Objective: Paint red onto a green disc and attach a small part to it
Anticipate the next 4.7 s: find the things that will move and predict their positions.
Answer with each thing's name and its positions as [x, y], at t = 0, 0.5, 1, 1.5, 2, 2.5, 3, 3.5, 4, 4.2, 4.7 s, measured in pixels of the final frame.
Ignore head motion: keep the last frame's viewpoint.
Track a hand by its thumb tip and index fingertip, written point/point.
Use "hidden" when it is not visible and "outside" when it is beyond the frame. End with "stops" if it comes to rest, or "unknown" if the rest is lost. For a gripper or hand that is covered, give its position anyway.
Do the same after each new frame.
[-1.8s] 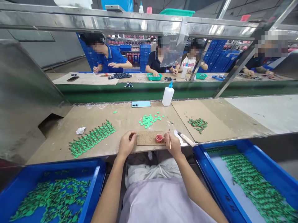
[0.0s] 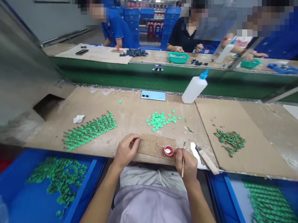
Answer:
thin wooden brush: [183, 162] [189, 159] [189, 156] [184, 158] [184, 161] [186, 160] [207, 145] [204, 156] [204, 147] [197, 145] [190, 145]
green disc: hidden hidden hidden hidden hidden [154, 128] [154, 128] [153, 132] [152, 136] [152, 137] [156, 141]
left hand: [137, 139]/[141, 140] [136, 143]/[140, 142] [137, 144]/[139, 144] [126, 144]/[133, 143] [123, 142]/[126, 140] [128, 140]/[129, 140] [156, 128]/[158, 129] [150, 127]/[154, 128] [155, 138]/[155, 135] [155, 137]/[154, 138] [158, 142]/[159, 140]
right hand: [179, 150]/[174, 154] [183, 149]/[181, 150] [181, 150]/[182, 152] [176, 150]/[179, 151] [178, 151]/[175, 154] [179, 152]/[174, 152] [199, 138]/[196, 134] [200, 150]/[190, 144] [194, 146]/[188, 146] [187, 143]/[182, 148] [181, 143]/[178, 147]

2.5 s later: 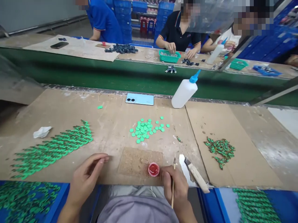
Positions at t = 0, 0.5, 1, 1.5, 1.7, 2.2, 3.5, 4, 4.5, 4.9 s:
thin wooden brush: [173, 183] [196, 165] [193, 180] [193, 174] [185, 168] [178, 165] [169, 165] [168, 164] [187, 183] [175, 205]
green disc: [138, 141] [138, 141] [136, 147] [133, 155] [132, 158] [137, 164] [135, 173] [139, 175] [142, 178] [144, 178]
left hand: [104, 160]/[107, 159] [140, 141]/[143, 142] [134, 139]/[139, 141] [138, 158]/[137, 152] [136, 158]/[135, 158] [139, 165]/[141, 159] [139, 175]/[142, 170] [144, 180]/[145, 172] [147, 182]/[146, 174] [146, 183]/[148, 175]
right hand: [166, 172]/[160, 173] [188, 155]/[184, 149] [189, 171]/[178, 161] [182, 171]/[174, 170] [174, 165]/[169, 170] [168, 163]/[164, 168] [159, 162]/[157, 169] [159, 162]/[156, 168] [174, 180]/[165, 178] [159, 202]/[153, 197]

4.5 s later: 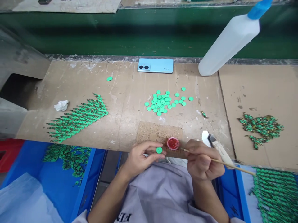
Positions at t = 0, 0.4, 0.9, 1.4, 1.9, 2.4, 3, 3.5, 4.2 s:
thin wooden brush: [217, 161] [198, 178] [193, 173] [191, 171] hidden hidden [196, 147] [193, 145] [216, 165]
left hand: [165, 154]/[163, 146] [163, 154]/[165, 148] [164, 155]/[166, 147] [164, 155]/[165, 148] stops
right hand: [199, 156]/[187, 153] [180, 174]/[171, 167] [178, 169]/[170, 164] [176, 165]/[167, 162] [166, 162]/[158, 161] unknown

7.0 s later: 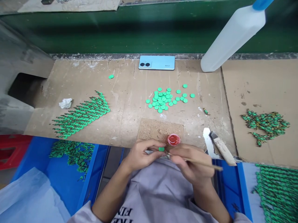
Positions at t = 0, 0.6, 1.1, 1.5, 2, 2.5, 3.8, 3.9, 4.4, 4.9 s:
thin wooden brush: [192, 160] [227, 150] [223, 148] [280, 166] [258, 117] [268, 124] [196, 156] [196, 156] [194, 155] [193, 156]
green disc: [161, 149] [158, 142] [159, 142] [158, 138] [157, 139] [159, 144] [173, 153] [173, 154] [172, 158] [171, 160]
small green and brown figurine: hidden hidden hidden hidden [247, 112] [247, 113] [177, 153] [177, 153] [177, 156] [175, 157]
left hand: [165, 153]/[166, 148] [160, 140]/[162, 140] [162, 141]/[163, 140] [157, 138]/[161, 136] [159, 142]/[160, 136] [163, 149]/[163, 142] [179, 162]/[177, 152] [178, 162]/[177, 153] [178, 167]/[175, 160] [179, 170]/[171, 160]
right hand: [171, 158]/[169, 158] [222, 145]/[208, 152] [219, 143]/[206, 150] [265, 151]/[251, 142] [243, 117]/[241, 114] [241, 120]/[241, 118] [181, 154]/[179, 154] [180, 154]/[178, 155] [178, 156]/[179, 158] [176, 156]/[176, 158]

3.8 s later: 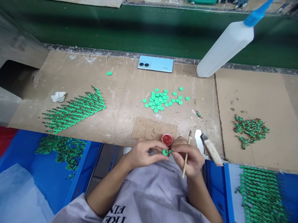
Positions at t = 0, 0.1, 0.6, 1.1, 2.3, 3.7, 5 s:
green disc: [165, 152] [166, 153] [165, 157] [163, 159] [169, 162] [171, 163] [171, 165]
small green and brown figurine: [169, 152] [170, 152] [169, 155] [167, 156] [172, 158] [174, 157] [174, 160]
left hand: [170, 161]/[169, 151] [170, 161]/[169, 152] [170, 165]/[167, 159] [170, 168]/[164, 159] [173, 161]/[164, 165] [181, 173]/[161, 162] [175, 166]/[156, 164]
right hand: [173, 153]/[171, 152] [172, 153]/[171, 154] [171, 155]/[171, 157] [169, 155]/[168, 157] [173, 156]/[172, 157] [176, 154]/[176, 153] [175, 158]/[178, 157]

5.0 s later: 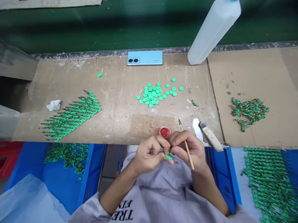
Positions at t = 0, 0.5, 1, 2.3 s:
thin wooden brush: [186, 144] [187, 142] [186, 144] [192, 144]
green disc: [169, 157] [170, 155] [170, 157] [157, 152]
small green and brown figurine: [171, 152] [172, 150] [171, 153] [159, 145]
left hand: [173, 157]/[154, 158] [179, 162]/[160, 156] [176, 161]/[158, 156] [166, 156]/[142, 149]
right hand: [171, 149]/[174, 148] [172, 148]/[175, 146] [170, 148]/[174, 148] [178, 141]/[176, 140]

